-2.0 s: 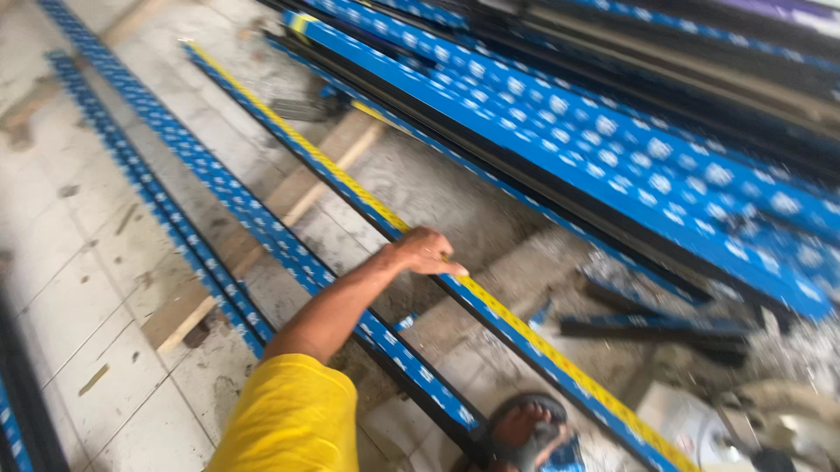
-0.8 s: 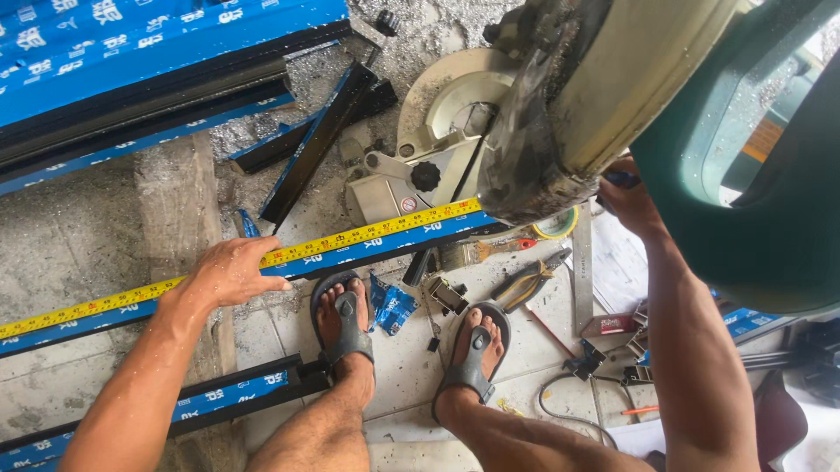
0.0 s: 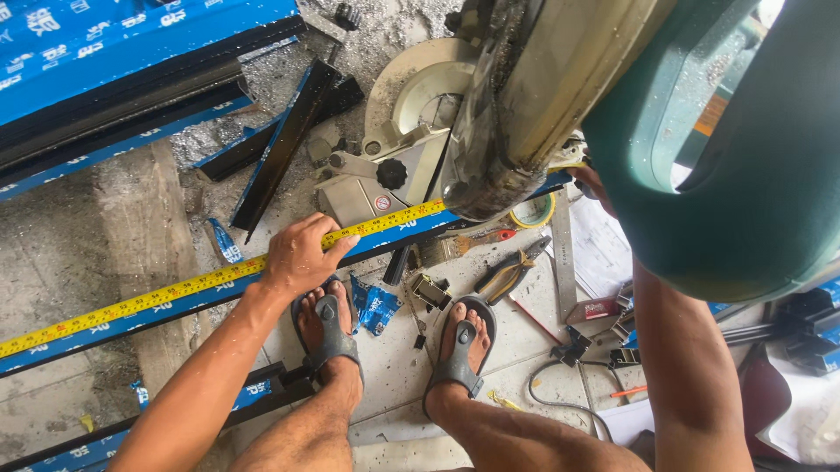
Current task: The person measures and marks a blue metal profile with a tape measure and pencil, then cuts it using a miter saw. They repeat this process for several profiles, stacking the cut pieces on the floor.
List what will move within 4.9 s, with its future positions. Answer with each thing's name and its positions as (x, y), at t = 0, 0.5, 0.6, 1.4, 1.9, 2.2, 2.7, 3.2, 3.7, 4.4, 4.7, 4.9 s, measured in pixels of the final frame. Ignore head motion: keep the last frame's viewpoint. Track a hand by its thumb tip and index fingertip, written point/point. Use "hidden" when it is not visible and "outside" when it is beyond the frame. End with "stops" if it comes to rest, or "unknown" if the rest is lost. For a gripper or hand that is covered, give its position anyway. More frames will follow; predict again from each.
long blue metal profile: (269, 282) (257, 282) (256, 283) (251, 284) (246, 286) stops
yellow tape measure: (308, 249) (297, 253) (296, 254) (287, 255) (263, 263) stops
dark red pencil: (535, 321) (535, 321) (535, 321) (528, 316) (494, 353) (515, 350) (455, 271) (448, 252) stops
right hand: (574, 186)/(587, 174) (556, 180)/(568, 157) (554, 182)/(570, 157) (548, 340)/(542, 327) (494, 361)/(510, 376) (519, 344)/(520, 352) (453, 283)/(436, 269) (403, 245)/(403, 239) stops

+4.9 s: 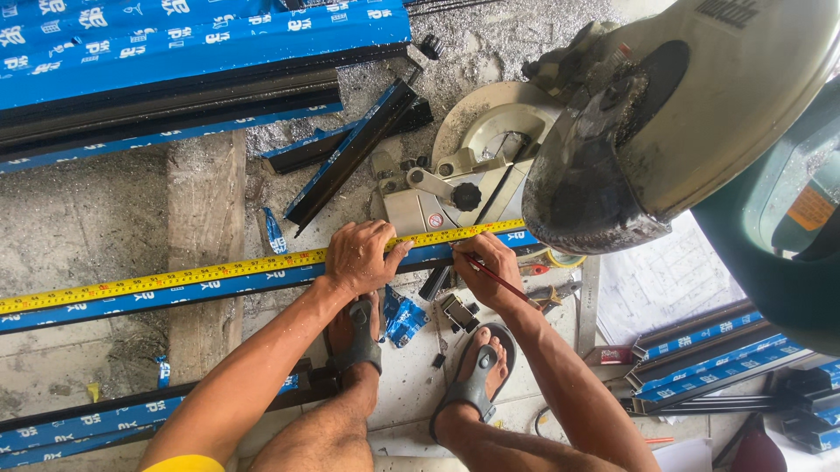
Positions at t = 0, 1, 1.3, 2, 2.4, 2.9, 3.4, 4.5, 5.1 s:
long blue metal profile: (282, 278) (280, 278) (284, 276) (294, 276) (260, 274) (260, 274) (260, 274) (260, 274) (268, 280)
yellow tape measure: (308, 257) (308, 258) (314, 256) (333, 258) (354, 279) (254, 365) (222, 397) (333, 360) (544, 368)
dark red pencil: (501, 282) (540, 286) (621, 253) hidden hidden hidden hidden hidden hidden
left hand: (411, 250)/(389, 251) (408, 250)/(390, 250) (407, 251)/(389, 251) (407, 251)/(386, 251) (295, 296)/(275, 306) (173, 365)/(128, 391) (175, 383)/(130, 410) (290, 354)/(267, 363) (381, 295)/(351, 259)
right hand: (454, 261)/(457, 258) (484, 249)/(481, 243) (614, 233)/(671, 211) (636, 214)/(622, 202) (655, 240)/(654, 234) (523, 314)/(524, 302) (454, 337)/(462, 323) (460, 343)/(470, 330) (546, 357)/(559, 351)

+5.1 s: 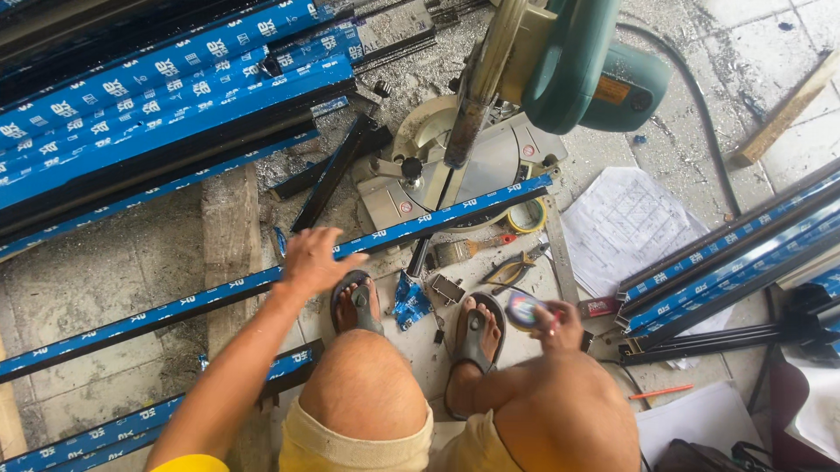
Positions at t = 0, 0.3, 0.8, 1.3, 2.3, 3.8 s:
long blue metal profile: (282, 275) (290, 272) (297, 276) (297, 276) (309, 279) (306, 280)
yellow tape measure: (525, 312) (538, 328) stops
dark red pencil: hidden (551, 344) (555, 340) (563, 342) (536, 283) (536, 283)
short black profile offcut: (333, 173) (333, 173) (340, 165) (337, 153) stops
left hand: (368, 262)/(344, 244) (336, 263)/(310, 272) (325, 222)/(305, 193) (314, 187)/(294, 160) (370, 255)/(351, 264) (364, 270)/(351, 255)
right hand: (534, 313)/(547, 308) (548, 337)/(554, 325) (561, 349)/(567, 328) (565, 350)/(570, 330) (414, 252)/(417, 266) (362, 264)/(365, 285)

